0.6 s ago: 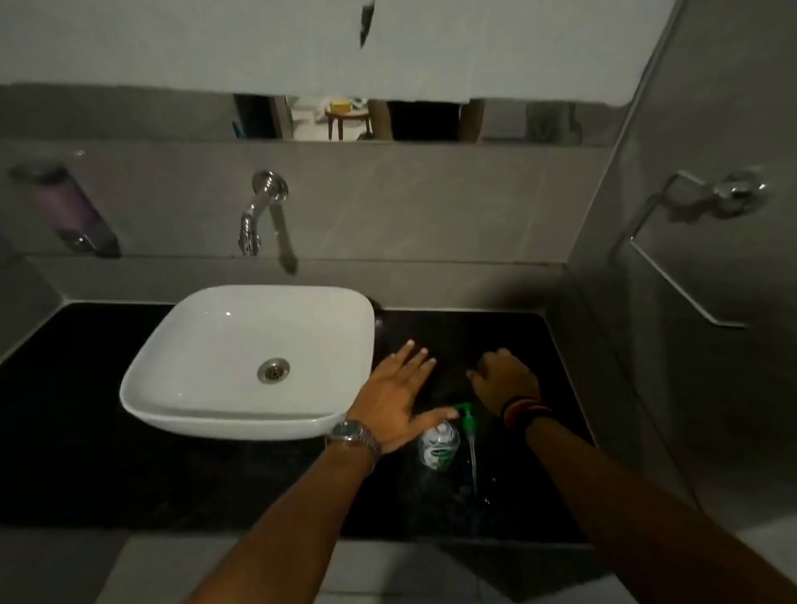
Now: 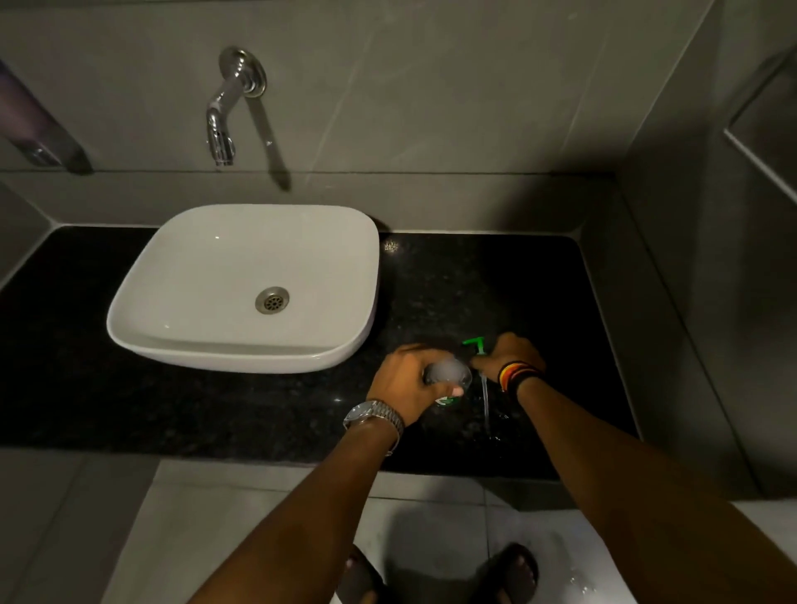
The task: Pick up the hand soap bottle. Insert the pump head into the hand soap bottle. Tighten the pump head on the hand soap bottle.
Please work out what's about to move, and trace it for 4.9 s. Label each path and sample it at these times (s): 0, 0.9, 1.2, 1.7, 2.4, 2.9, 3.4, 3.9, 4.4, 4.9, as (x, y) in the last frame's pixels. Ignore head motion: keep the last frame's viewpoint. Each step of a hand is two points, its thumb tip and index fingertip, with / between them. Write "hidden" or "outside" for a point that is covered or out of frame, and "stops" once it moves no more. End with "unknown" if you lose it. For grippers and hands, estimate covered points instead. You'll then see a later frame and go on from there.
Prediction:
green pump head with tube: (479, 351) (473, 321) (454, 360) (445, 364) (458, 359) (457, 364) stops
right hand: (473, 362)/(488, 361) (469, 330)/(480, 319) (448, 374)/(464, 359) (441, 378)/(460, 363) (438, 369)/(459, 361) (447, 377)/(458, 359) (434, 372)/(459, 356) (446, 378)/(457, 364) (439, 375)/(459, 360) (440, 375)/(452, 362)

